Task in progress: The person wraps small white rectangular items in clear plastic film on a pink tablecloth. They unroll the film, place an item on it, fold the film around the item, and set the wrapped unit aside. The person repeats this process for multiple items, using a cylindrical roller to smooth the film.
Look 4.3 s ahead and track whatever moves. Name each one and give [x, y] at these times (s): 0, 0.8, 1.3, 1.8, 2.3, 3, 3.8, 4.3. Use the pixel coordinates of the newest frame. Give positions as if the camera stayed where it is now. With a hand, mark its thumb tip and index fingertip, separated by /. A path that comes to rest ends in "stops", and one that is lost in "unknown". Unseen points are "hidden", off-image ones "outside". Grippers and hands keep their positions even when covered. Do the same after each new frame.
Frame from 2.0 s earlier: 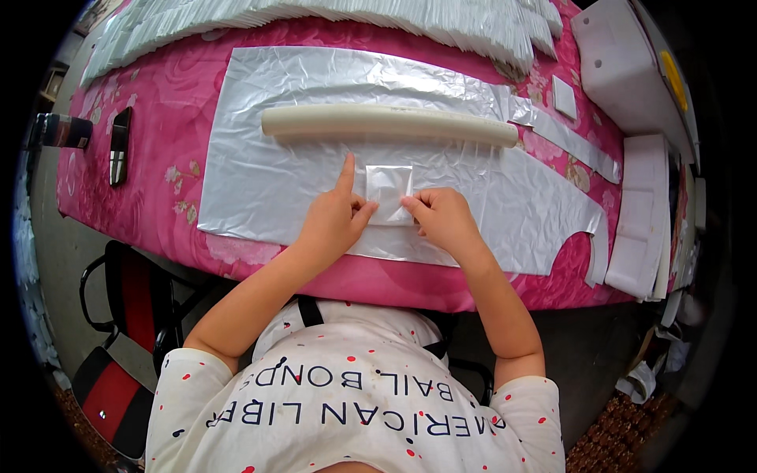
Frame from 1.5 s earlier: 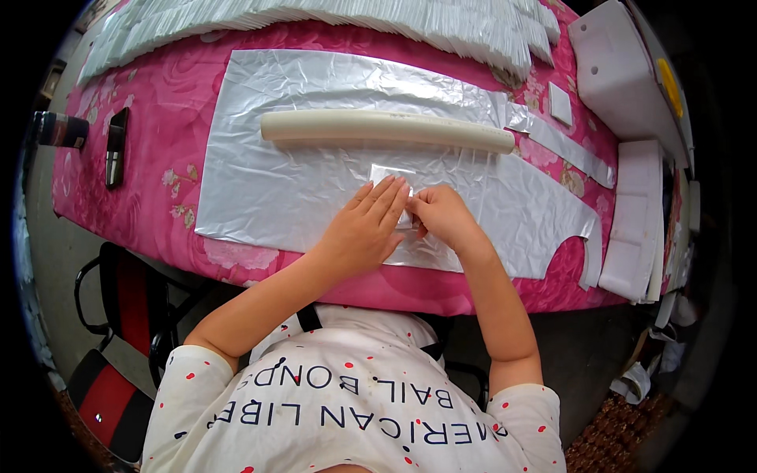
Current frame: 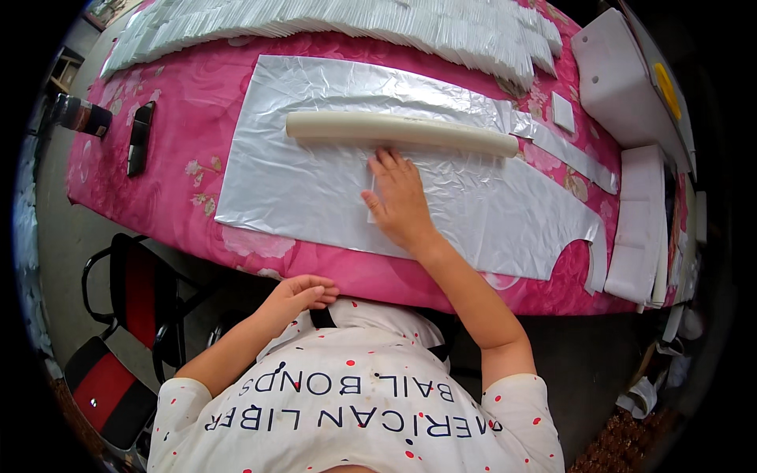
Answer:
cream cylindrical roller pipe: [403, 129] [403, 129] [403, 129] [398, 135] [429, 183] [468, 209] [468, 214] [468, 220]
folded white plastic packet: [388, 193] [408, 196] [559, 117] [563, 110] stops
thin translucent plastic apron sheet: [367, 166] [367, 166] [367, 166] [367, 166] [367, 166] [470, 182] [405, 185] [404, 174]
left hand: [320, 285]/[331, 279] [315, 271]/[315, 251] [319, 250]/[328, 245] [348, 252]/[354, 237] [441, 255]/[447, 195] [472, 284]/[487, 242] [320, 177]/[324, 174] [248, 154]/[259, 143]
right hand: [364, 196]/[373, 163] [428, 199]/[431, 192] [561, 115]/[567, 118] [482, 155]/[487, 130] [483, 251]/[494, 219] [594, 246]/[598, 244] [458, 295]/[478, 286] [447, 301]/[464, 303]

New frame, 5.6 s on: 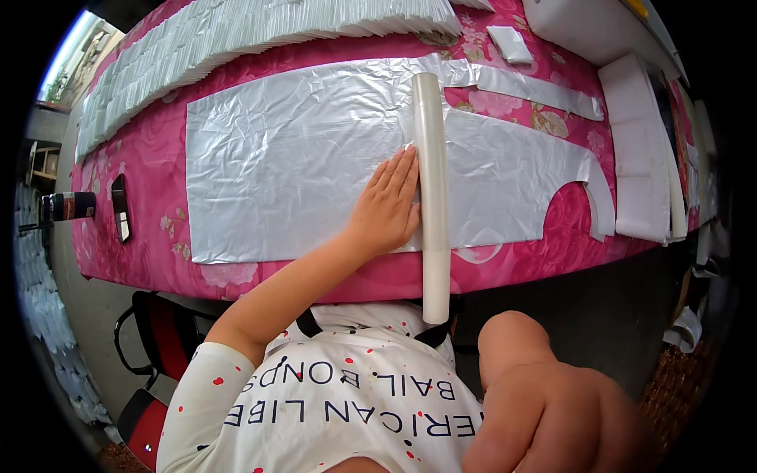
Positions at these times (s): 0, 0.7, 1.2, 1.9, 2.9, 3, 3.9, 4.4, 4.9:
cream cylindrical roller pipe: [434, 195] [434, 195] [434, 198] [435, 198] [433, 197] [434, 198] [283, 189] [225, 189] [240, 194]
thin translucent plastic apron sheet: [355, 166] [355, 166] [355, 166] [376, 155] [336, 157] [336, 157] [272, 176] [218, 178] [242, 167]
left hand: [415, 205]/[415, 159] [414, 208]/[416, 161] [415, 211]/[415, 163] [418, 211]/[415, 164] [394, 112]/[397, 90] [393, 99]/[398, 83] [199, 239]/[214, 223] [239, 285]/[194, 260] [205, 302]/[257, 277]

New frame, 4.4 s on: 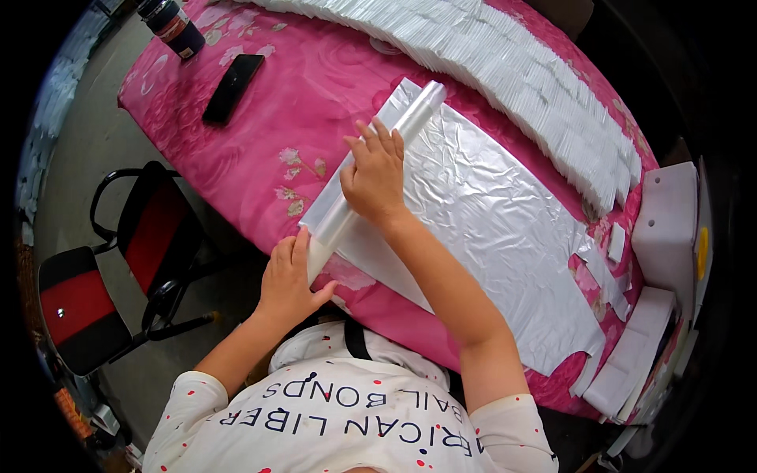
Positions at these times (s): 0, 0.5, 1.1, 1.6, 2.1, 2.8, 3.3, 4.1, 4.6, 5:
cream cylindrical roller pipe: [367, 175] [403, 206] [407, 278] [395, 287] [373, 328] [467, 271] [467, 284] [483, 261] [511, 210] [511, 210]
thin translucent plastic apron sheet: [373, 163] [419, 185] [442, 265] [430, 275] [527, 269] [484, 242] [472, 247] [454, 271] [450, 279] [455, 286]
left hand: [324, 273]/[306, 224] [325, 294]/[369, 290] [358, 328]/[359, 321] [351, 334]/[354, 325] [317, 352]/[326, 339] [412, 331]/[445, 296] [417, 354]/[442, 310] [412, 357]/[445, 324] [398, 335]/[421, 331] [411, 330]/[439, 327]
right hand: [353, 168]/[351, 131] [425, 152]/[426, 143] [537, 209]/[531, 202] [501, 235]/[499, 241] [592, 249]/[588, 252] [536, 213]/[533, 215] [467, 301]/[481, 274] [483, 277]/[492, 251] [479, 284]/[475, 255] [456, 310]/[452, 287]

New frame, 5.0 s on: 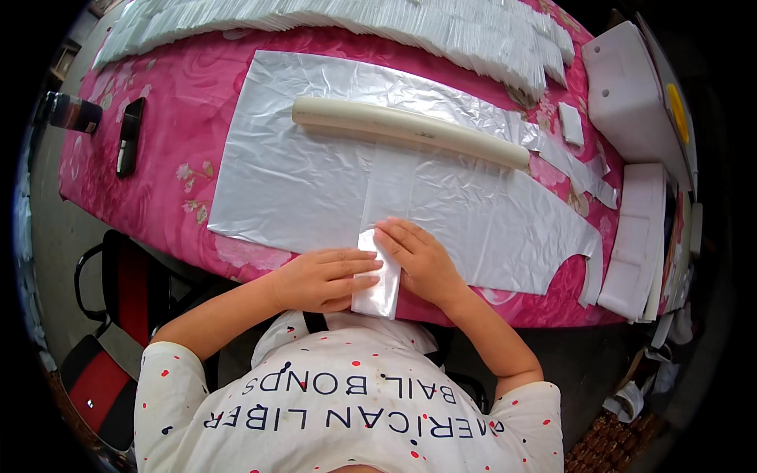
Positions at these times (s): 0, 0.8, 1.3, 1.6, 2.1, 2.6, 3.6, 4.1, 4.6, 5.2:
thin translucent plastic apron sheet: [384, 231] [393, 189] [391, 191] [393, 190] [385, 227] [386, 195] [388, 233] [387, 236] [386, 209] [393, 202]
left hand: [353, 294]/[376, 281] [385, 258]/[391, 204] [380, 248]/[385, 200] [369, 226]/[388, 193] [355, 264]/[377, 240] [369, 208]/[360, 174] [365, 278]/[372, 270] [360, 257]/[379, 245] [364, 231]/[363, 191] [403, 236]/[396, 177]
right hand: [399, 256]/[381, 233] [401, 211]/[403, 217] [402, 225]/[398, 192] [421, 208]/[398, 183] [404, 248]/[392, 238] [403, 204]/[403, 211] [413, 261]/[403, 251] [409, 254]/[402, 243] [411, 222]/[409, 224] [408, 210]/[408, 220]

